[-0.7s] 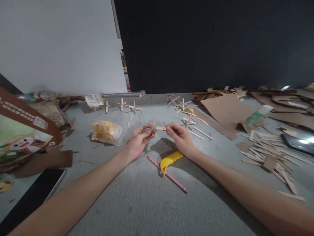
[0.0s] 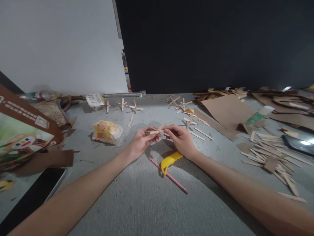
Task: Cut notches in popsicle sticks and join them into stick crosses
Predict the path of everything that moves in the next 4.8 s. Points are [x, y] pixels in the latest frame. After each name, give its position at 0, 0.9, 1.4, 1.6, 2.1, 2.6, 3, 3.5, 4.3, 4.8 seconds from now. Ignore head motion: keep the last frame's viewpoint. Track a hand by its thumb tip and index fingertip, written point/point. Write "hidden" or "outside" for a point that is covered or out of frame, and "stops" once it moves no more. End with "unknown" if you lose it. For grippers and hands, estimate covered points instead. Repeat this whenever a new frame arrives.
left hand: [159, 134]/[158, 132] [160, 134]/[158, 129] [160, 135]/[157, 131] [161, 135]/[158, 131] [160, 135]/[159, 132] [164, 138]/[163, 130] stops
right hand: [164, 129]/[163, 133] [164, 132]/[163, 135] [164, 133]/[162, 132] stops

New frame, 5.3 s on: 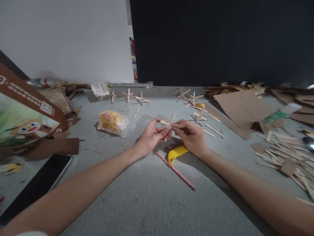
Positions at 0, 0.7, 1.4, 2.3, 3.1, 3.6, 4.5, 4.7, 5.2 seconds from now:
two-stick wooden cross: [170, 125] [173, 128] [176, 132] [174, 128] [174, 127] [174, 128] [172, 129] [172, 130] [173, 127]
notched popsicle stick: [171, 127] [173, 130] [176, 133] [175, 129] stops
left hand: [173, 129]/[165, 124] [175, 130]/[165, 123] [172, 134]/[166, 123] [174, 132]/[167, 124] [174, 132]/[175, 131] [173, 135]/[172, 127] [171, 132]/[172, 133] stops

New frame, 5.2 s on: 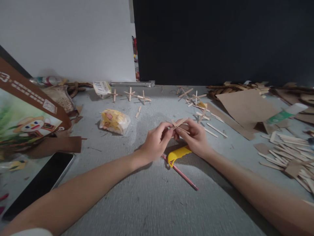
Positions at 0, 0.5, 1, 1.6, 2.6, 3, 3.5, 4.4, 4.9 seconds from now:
left hand: [174, 130]/[174, 131] [175, 133]/[175, 134] [176, 133]/[175, 136] [176, 134]/[175, 136] [173, 130]/[172, 125] [174, 129]/[173, 125] [173, 130]/[172, 125] [175, 129]/[168, 125] [177, 128]/[174, 132]
right hand: [176, 130]/[176, 129] [175, 129]/[181, 133] [176, 130]/[180, 133] [178, 129]/[181, 134] [177, 128]/[171, 127] [178, 127]/[176, 126] [178, 128]/[173, 129] [179, 128]/[179, 128] [179, 128]/[179, 128]

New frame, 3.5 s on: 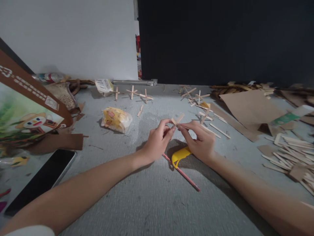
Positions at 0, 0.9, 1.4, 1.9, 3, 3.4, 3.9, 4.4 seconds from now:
two-stick wooden cross: [177, 124] [180, 126] [179, 124] [177, 125] [179, 126] [177, 125] [168, 120] [171, 122]
notched popsicle stick: [178, 125] [182, 128] [182, 127] [181, 128] [181, 128] [180, 127] [186, 124] [190, 135]
left hand: [176, 129]/[175, 124] [178, 128]/[171, 125] [180, 128]/[176, 132] [179, 127]/[174, 132] [180, 128]/[175, 132] [178, 127]/[174, 135] [173, 119]/[170, 129] [175, 123]/[173, 130]
right hand: [181, 128]/[176, 129] [183, 128]/[182, 128] [182, 127]/[182, 128] [180, 129]/[180, 131] [180, 127]/[180, 129] [178, 127]/[177, 131] [188, 123]/[185, 126] [182, 128]/[176, 126]

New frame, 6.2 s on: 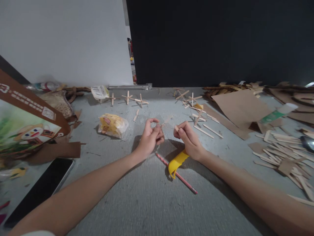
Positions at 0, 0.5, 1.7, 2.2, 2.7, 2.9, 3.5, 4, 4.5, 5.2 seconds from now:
two-stick wooden cross: [163, 125] [163, 125] [163, 124] [170, 134] [169, 135] [168, 135] [168, 130] stops
notched popsicle stick: [178, 130] [175, 130] [178, 129] [177, 147] [173, 156] [172, 157] [180, 143] [184, 140] [185, 141] [178, 144]
left hand: [163, 123]/[158, 124] [163, 123]/[159, 124] [163, 124]/[159, 124] [166, 132]/[162, 130] [165, 132]/[162, 130] [166, 132]/[163, 128] [167, 132]/[163, 119] [170, 133]/[166, 123] [171, 137]/[165, 127] [173, 131]/[167, 126]
right hand: [180, 129]/[178, 134] [178, 130]/[176, 134] [177, 130]/[175, 131] [173, 139]/[171, 140] [172, 142]/[168, 143] [172, 142]/[167, 143] [172, 136]/[170, 137] [174, 133]/[172, 135] [174, 135]/[173, 135] [173, 135]/[170, 136]

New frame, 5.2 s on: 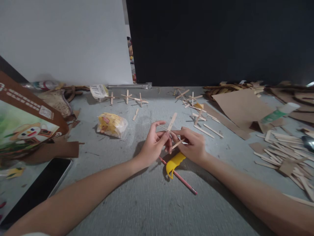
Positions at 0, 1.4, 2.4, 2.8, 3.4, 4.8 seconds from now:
two-stick wooden cross: [169, 129] [162, 125] [162, 131] [170, 129] stops
notched popsicle stick: [178, 144] [170, 128] [166, 132] [166, 131] [168, 129] [171, 130]
left hand: [173, 131]/[166, 125] [162, 121]/[159, 129] [168, 130]/[163, 131] [171, 134]/[168, 130] [172, 131]/[170, 134] [174, 132]/[171, 136]
right hand: [173, 135]/[169, 135] [175, 128]/[171, 134] [172, 131]/[172, 133] [173, 129]/[173, 129] [174, 128]/[175, 129] [176, 129]/[176, 131]

